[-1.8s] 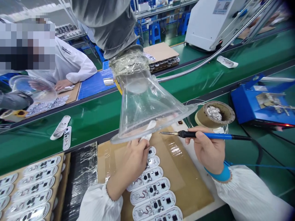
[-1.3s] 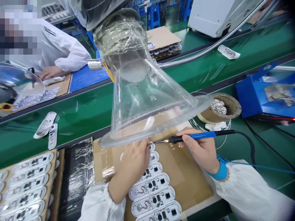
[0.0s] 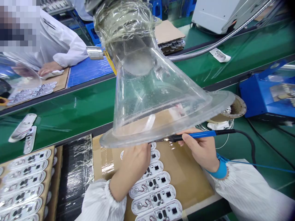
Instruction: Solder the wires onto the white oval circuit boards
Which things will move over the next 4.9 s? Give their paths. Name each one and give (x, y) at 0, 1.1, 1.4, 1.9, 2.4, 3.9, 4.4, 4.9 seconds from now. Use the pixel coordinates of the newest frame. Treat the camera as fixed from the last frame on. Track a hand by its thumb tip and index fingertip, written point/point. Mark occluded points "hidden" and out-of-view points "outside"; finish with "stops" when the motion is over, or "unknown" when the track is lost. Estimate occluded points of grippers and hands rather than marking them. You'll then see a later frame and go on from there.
blue soldering iron: (194, 136) (202, 133) (203, 133) (198, 139) (195, 139) (195, 138) (195, 137) (197, 137)
long white plastic part with wires: (147, 126) (147, 128) (147, 130) (147, 132) stops
left hand: (147, 142)/(148, 144) (144, 143)/(146, 144) (144, 143)/(147, 146) (146, 146)/(149, 148) (146, 146)/(147, 151) (146, 145)/(147, 149) stops
right hand: (181, 134)/(177, 136) (190, 131)/(184, 132) (191, 131)/(184, 133) (187, 137)/(182, 139) (182, 139)/(178, 140) (182, 136)/(178, 138) (183, 136)/(179, 138) (185, 135)/(181, 138)

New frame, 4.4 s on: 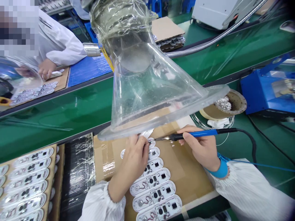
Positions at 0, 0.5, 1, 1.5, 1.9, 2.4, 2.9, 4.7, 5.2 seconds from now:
blue soldering iron: (195, 134) (196, 134) (194, 135) (194, 136) (194, 135) (202, 132) outside (223, 120) (223, 123)
long white plastic part with wires: (147, 132) (148, 131) (148, 131) (148, 131) (148, 132) (147, 132) (150, 130) (118, 90) (127, 88)
left hand: (145, 143)/(147, 147) (145, 143)/(148, 146) (147, 143)/(149, 145) (147, 143)/(149, 145) (147, 143)/(149, 145) (147, 143)/(149, 145) (147, 141)/(148, 145) (125, 101)/(125, 101) (128, 133)/(130, 127)
right hand: (182, 133)/(178, 135) (184, 132)/(180, 135) (182, 134)/(177, 136) (182, 134)/(177, 136) (182, 135)/(177, 136) (189, 130)/(184, 131) outside/(287, 106) (211, 116)/(203, 116) (212, 118)/(204, 117)

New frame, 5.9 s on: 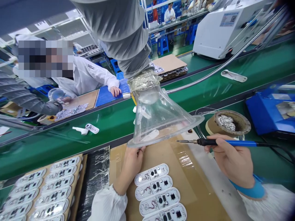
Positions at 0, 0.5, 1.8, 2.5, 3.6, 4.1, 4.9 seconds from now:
blue soldering iron: (225, 142) (217, 155) (207, 160) (205, 160) (205, 160) (206, 160) (213, 159)
long white plastic part with wires: (149, 137) (165, 155) stops
left hand: (142, 147)/(144, 147) (155, 164)/(160, 166) (158, 166)/(162, 169) (159, 166)/(161, 169) (159, 166)/(161, 170) (159, 166)/(162, 170) (159, 174)/(164, 177)
right hand: (216, 139)/(209, 138) (207, 152)/(200, 153) (195, 158)/(190, 159) (194, 158)/(190, 160) (193, 158)/(189, 160) (195, 157)/(191, 159) (202, 156)/(197, 157)

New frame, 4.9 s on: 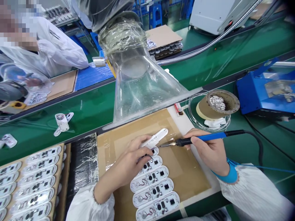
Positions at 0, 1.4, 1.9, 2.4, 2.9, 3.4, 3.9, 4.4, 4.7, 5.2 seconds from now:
blue soldering iron: (201, 139) (202, 141) (198, 145) (196, 145) (200, 143) (200, 142) (198, 143) stops
left hand: (148, 156)/(153, 158) (150, 150)/(152, 153) (150, 150)/(152, 153) (151, 151)/(152, 153) (151, 151)/(152, 154) (150, 149)/(155, 151) (151, 150)/(153, 154) stops
right hand: (191, 136)/(185, 138) (192, 138)/(187, 141) (187, 142)/(182, 145) (186, 143)/(182, 145) (189, 140)/(184, 143) (190, 140)/(185, 142) (187, 141)/(183, 144) stops

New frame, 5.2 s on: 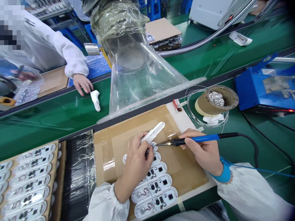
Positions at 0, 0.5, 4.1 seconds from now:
left hand: (149, 146)/(151, 151) (149, 146)/(151, 151) (103, 122)/(108, 120)

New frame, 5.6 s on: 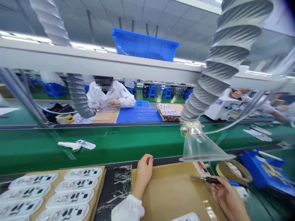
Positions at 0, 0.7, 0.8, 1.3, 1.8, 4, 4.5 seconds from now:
left hand: (151, 159)/(154, 160) (152, 158)/(154, 160) (152, 158)/(154, 160) (152, 158)/(154, 160) (152, 159)/(154, 160) (153, 162)/(156, 165) (150, 156)/(152, 175)

